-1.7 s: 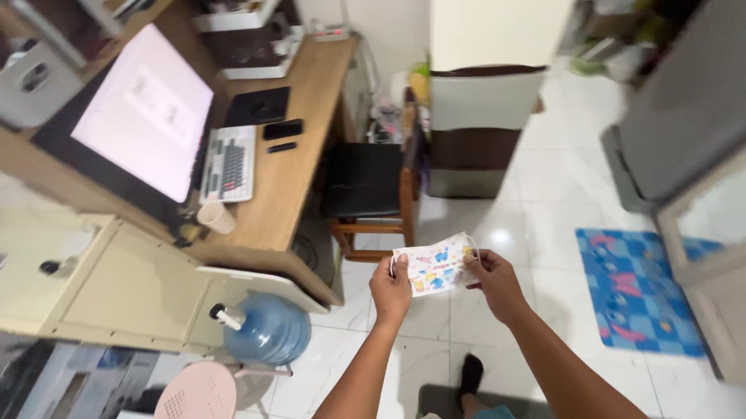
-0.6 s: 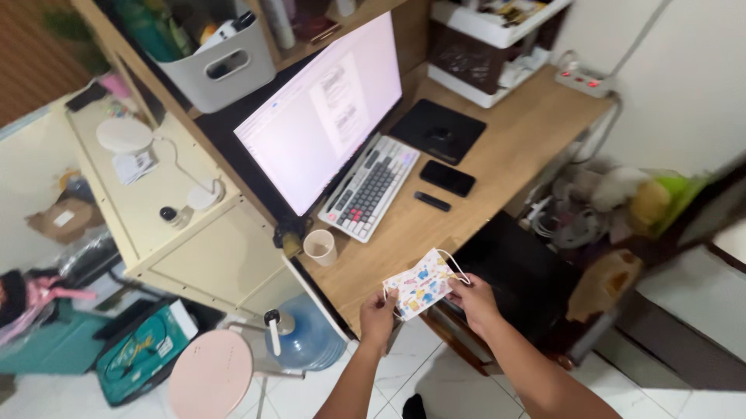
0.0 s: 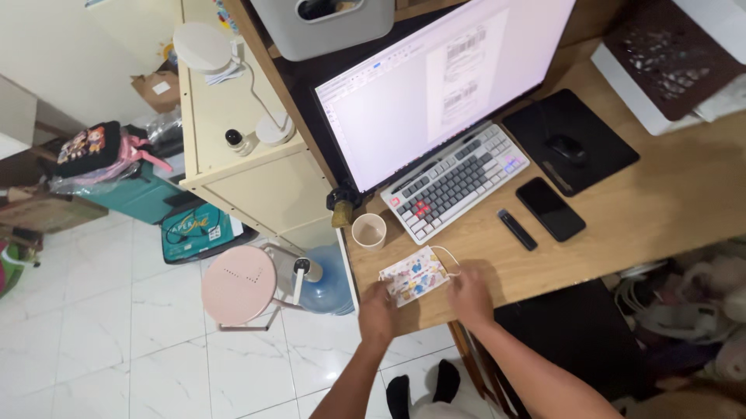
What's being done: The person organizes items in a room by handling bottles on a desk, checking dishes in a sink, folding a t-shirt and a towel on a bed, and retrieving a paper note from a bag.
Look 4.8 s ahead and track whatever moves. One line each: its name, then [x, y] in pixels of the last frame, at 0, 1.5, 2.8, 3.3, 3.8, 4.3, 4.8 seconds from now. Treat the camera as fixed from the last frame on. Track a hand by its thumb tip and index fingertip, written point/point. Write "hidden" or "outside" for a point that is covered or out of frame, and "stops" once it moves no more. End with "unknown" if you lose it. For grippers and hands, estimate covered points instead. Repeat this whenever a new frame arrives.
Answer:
patterned white face mask: [414, 276] [400, 269] hidden hidden hidden hidden hidden
left hand: [391, 301]/[390, 286] [375, 312]/[373, 298] outside outside outside unknown
right hand: [455, 281]/[463, 269] [397, 299]/[389, 283] outside outside outside unknown

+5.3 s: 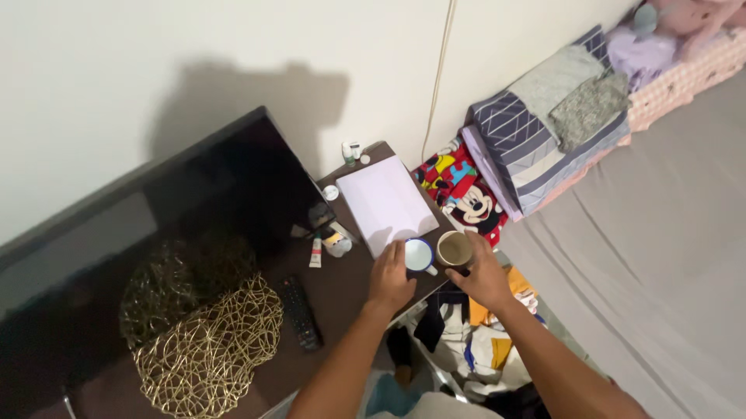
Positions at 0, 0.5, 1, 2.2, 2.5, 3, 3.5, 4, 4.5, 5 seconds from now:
white mug with blue rim: [417, 256] [414, 260] [360, 306] outside outside outside outside hidden hidden hidden
beige cup: [455, 250] [451, 250] [406, 267] outside outside outside outside outside hidden hidden
left hand: [414, 277]/[400, 238] [415, 276]/[407, 241] [375, 317]/[343, 283] outside outside outside outside outside unknown
right hand: [448, 272]/[467, 232] [438, 267]/[454, 227] [403, 289]/[403, 239] outside outside outside outside outside outside unknown

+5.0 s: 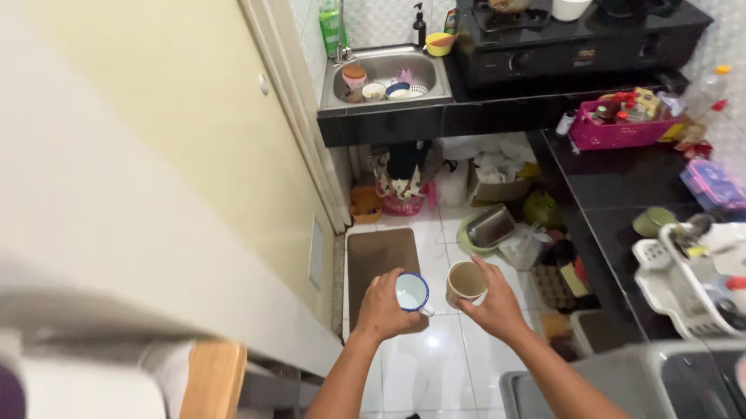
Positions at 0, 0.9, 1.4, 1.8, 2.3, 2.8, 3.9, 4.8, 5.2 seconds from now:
white mug with blue rim: [410, 293] [404, 67] [390, 41] [384, 54] [388, 62] [389, 43] [402, 35] hidden hidden
beige cup: [466, 284] [434, 67] [415, 29] [404, 33] [404, 48] [404, 35] [417, 32] hidden hidden
left hand: [417, 315]/[402, 273] [408, 105]/[394, 83] [396, 78]/[384, 62] [388, 86]/[377, 72] [392, 94]/[382, 82] [395, 77]/[389, 67] [507, 113]/[518, 102] [571, 232]/[594, 237] [583, 391]/[621, 418]
right hand: [455, 302]/[473, 255] [433, 100]/[441, 71] [414, 61]/[424, 39] [406, 65]/[413, 44] [403, 79]/[412, 62] [409, 66]/[415, 50] [516, 113]/[532, 104] [583, 250]/[609, 261] outside

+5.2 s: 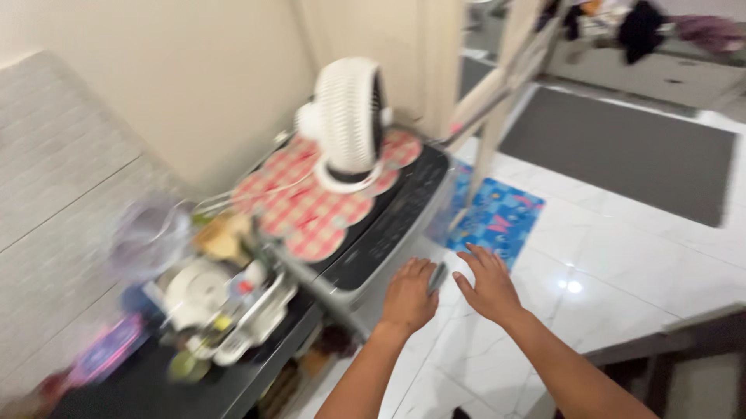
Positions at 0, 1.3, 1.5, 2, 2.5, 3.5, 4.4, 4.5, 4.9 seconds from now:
black t-shirt with cartoon print: [642, 30] [642, 30] [642, 30] [642, 30] [642, 30] [642, 30] [640, 25] [645, 19] outside
left hand: [436, 291]/[433, 264] [613, 116]/[620, 103] [642, 90]/[647, 74] [663, 44]/[667, 31] [683, 14]/[687, 3] outside [646, 22]/[629, 19] [649, 18]/[633, 15] outside
right hand: [456, 275]/[459, 254] [644, 118]/[660, 104] [672, 93]/[686, 80] [707, 44]/[721, 33] [723, 9]/[735, 0] outside [653, 26]/[648, 32] [659, 17]/[652, 22] outside

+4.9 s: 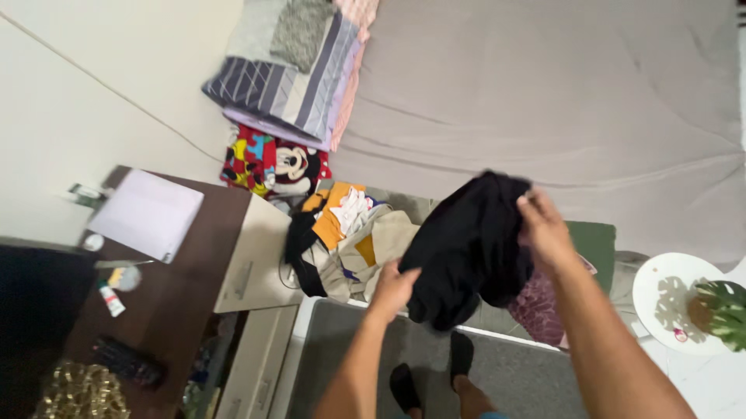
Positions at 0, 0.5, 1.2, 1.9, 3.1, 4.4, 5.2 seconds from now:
black t-shirt with cartoon print: [469, 250] [401, 295] [475, 296] [434, 369] outside [382, 383] outside
left hand: [422, 267]/[422, 259] [380, 240]/[386, 246] [370, 306]/[323, 285] [445, 374]/[433, 341] [422, 414]/[440, 391] [348, 366]/[361, 342] outside
right hand: [519, 200]/[516, 191] [466, 303]/[474, 282] [584, 237]/[565, 232] [498, 299]/[468, 294] outside/[420, 400] [474, 379]/[421, 390] [406, 397]/[383, 382]

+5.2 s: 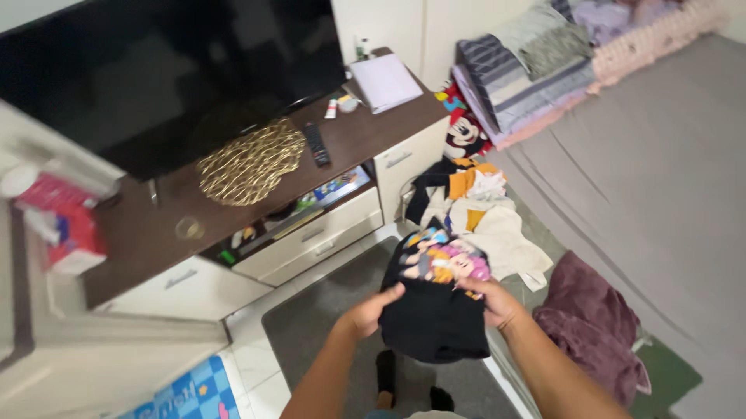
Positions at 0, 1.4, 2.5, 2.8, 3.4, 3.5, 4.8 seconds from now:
black t-shirt with cartoon print: [435, 297] outside outside outside outside outside hidden
left hand: [401, 287]/[417, 290] outside outside outside outside outside outside
right hand: [464, 283]/[451, 269] outside outside outside outside outside outside

